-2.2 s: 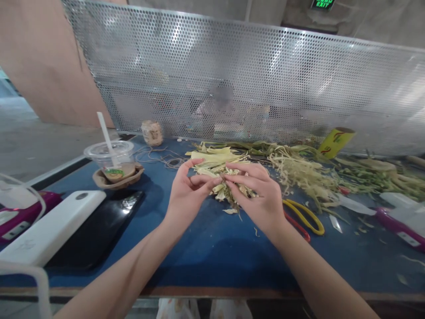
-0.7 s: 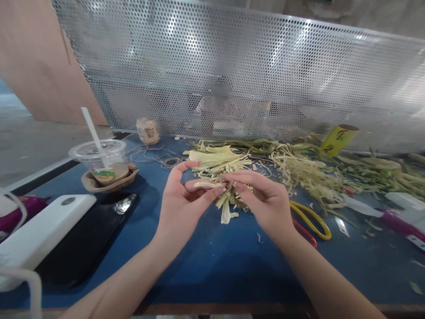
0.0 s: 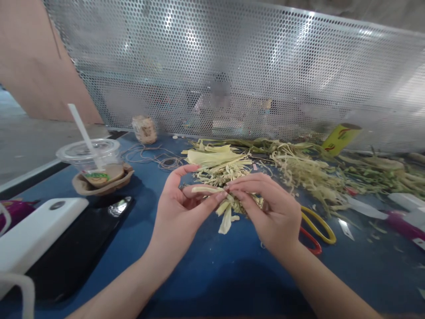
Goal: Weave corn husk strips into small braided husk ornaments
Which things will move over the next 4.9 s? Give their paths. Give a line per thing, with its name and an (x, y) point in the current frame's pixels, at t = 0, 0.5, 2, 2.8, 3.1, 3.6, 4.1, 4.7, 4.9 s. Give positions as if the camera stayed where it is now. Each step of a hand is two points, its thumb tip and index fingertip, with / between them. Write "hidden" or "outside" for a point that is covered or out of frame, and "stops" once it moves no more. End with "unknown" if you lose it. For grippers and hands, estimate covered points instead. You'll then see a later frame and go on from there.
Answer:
braided corn husk ornament: (226, 201) (228, 200) (216, 198) (213, 195) (214, 197) (218, 201) (220, 200) (214, 199) (216, 198)
right hand: (237, 190)/(231, 194) (242, 184)/(235, 187) (233, 202)/(215, 200) (228, 204)/(212, 193) (229, 197)/(219, 187) (235, 198)/(226, 201) (235, 197)/(231, 193) (230, 205)/(215, 200) (228, 203)/(218, 205)

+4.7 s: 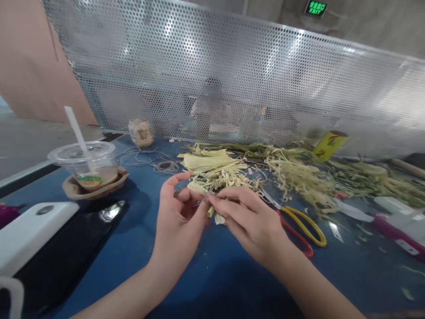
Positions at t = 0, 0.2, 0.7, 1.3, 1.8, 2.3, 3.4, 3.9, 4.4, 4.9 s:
braided corn husk ornament: (209, 203) (211, 202) (220, 203) (226, 212) (224, 210) (227, 210) (224, 214) (244, 263) (249, 277) (249, 268)
left hand: (214, 196)/(193, 177) (219, 198)/(198, 178) (221, 194)/(200, 175) (222, 203)/(184, 157) (220, 198)/(184, 158) (219, 196)/(187, 162) (225, 198)/(204, 172) (252, 253)/(238, 199) outside/(262, 250) (256, 312)/(261, 230)
right hand: (224, 208)/(210, 204) (223, 207)/(213, 208) (230, 198)/(218, 197) (233, 199)/(223, 203) (232, 198)/(223, 200) (229, 200)/(222, 196) (228, 202)/(223, 200) (283, 163)/(282, 156) (187, 198)/(186, 203) (190, 191)/(185, 193)

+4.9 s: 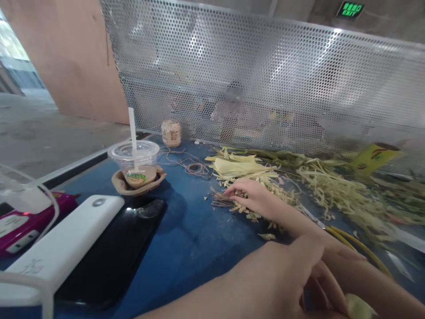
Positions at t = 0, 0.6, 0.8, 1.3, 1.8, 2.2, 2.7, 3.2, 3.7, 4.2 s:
braided corn husk ornament: (357, 307) (353, 302) (354, 304) (354, 307) (354, 308) (345, 313) (299, 235) (297, 228) (299, 230) (296, 227)
short piece of brown twine: hidden hidden hidden (233, 195) (235, 187) (257, 178) (298, 218) (296, 215) (297, 220) (294, 219)
left hand: outside/(353, 258) outside/(350, 257) outside/(358, 261) outside/(360, 264) outside/(361, 263) outside/(352, 255) (305, 227)/(302, 228) (301, 215)/(246, 161) (295, 216)/(257, 166) (299, 217)/(256, 170)
right hand: (232, 196)/(226, 198) (236, 194)/(232, 195) (236, 196)/(236, 196) (236, 191)/(235, 193) (241, 189)/(238, 192) (266, 185)/(259, 180) (307, 218)/(299, 221) (302, 216)/(299, 220) (297, 224)/(301, 222) (299, 233)/(300, 224)

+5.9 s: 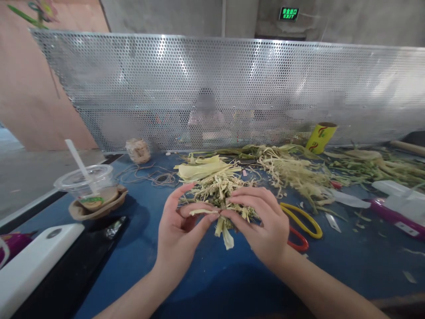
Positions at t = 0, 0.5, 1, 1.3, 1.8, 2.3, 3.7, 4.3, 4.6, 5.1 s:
braided corn husk ornament: (222, 222) (219, 223) (219, 221) (222, 223) (223, 228) (222, 227) (224, 239) stops
short piece of brown twine: (220, 211) (220, 212) (218, 210) (220, 211) (222, 217) (221, 213) (229, 231) (227, 225) (230, 227) hidden
left hand: (215, 212)/(192, 186) (214, 212)/(191, 186) (215, 210)/(179, 178) (215, 210)/(179, 178) (218, 215)/(191, 183) (216, 214)/(188, 183) (223, 224)/(199, 188) (221, 226)/(199, 195) (224, 226)/(197, 180) (221, 224)/(196, 186)
right hand: (225, 208)/(231, 203) (226, 213)/(219, 210) (226, 212)/(218, 214) (228, 213)/(220, 213) (227, 216)/(220, 208) (229, 215)/(223, 215) (230, 226)/(234, 231) (231, 222)/(230, 225) stops

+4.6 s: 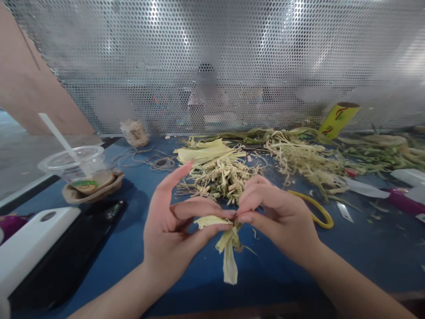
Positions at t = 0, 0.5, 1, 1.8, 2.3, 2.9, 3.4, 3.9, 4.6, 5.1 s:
braided corn husk ornament: (228, 236) (227, 232) (224, 227) (223, 221) (222, 215) (219, 212) (215, 213) (220, 216) (226, 219) (224, 219)
left hand: (227, 219)/(193, 163) (223, 216)/(192, 170) (220, 208)/(190, 167) (220, 206)/(185, 160) (220, 200)/(192, 169) (218, 199)/(189, 171) (216, 201)/(188, 172) (220, 204)/(192, 173) (223, 206)/(196, 169) (220, 201)/(185, 167)
right hand: (236, 212)/(240, 222) (232, 213)/(238, 221) (232, 211)/(231, 212) (235, 201)/(232, 206) (233, 205)/(228, 197) (215, 211)/(229, 209) (225, 209)/(224, 213) (234, 189)/(227, 193) (230, 200)/(230, 202) (232, 205)/(227, 208)

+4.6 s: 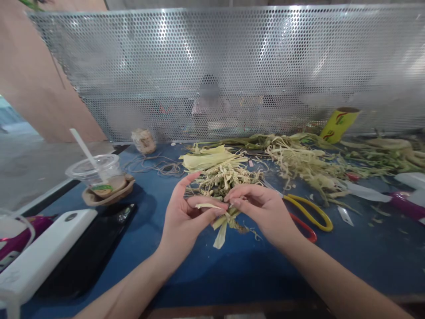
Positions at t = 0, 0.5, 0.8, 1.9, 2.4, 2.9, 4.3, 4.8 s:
braided corn husk ornament: (226, 217) (225, 217) (224, 219) (217, 213) (218, 214) (220, 217) (220, 213) (223, 217)
left hand: (224, 206)/(200, 174) (221, 202)/(191, 173) (222, 204)/(193, 175) (215, 204)/(184, 178) (216, 205)/(185, 178) (218, 200)/(196, 175) (217, 201)/(194, 179) (221, 206)/(200, 183)
right hand: (230, 201)/(229, 202) (231, 205)/(226, 207) (228, 207)/(224, 210) (224, 207)/(226, 206) (228, 206)/(223, 207) (228, 210)/(222, 214) (229, 206)/(222, 207) (231, 211)/(225, 216)

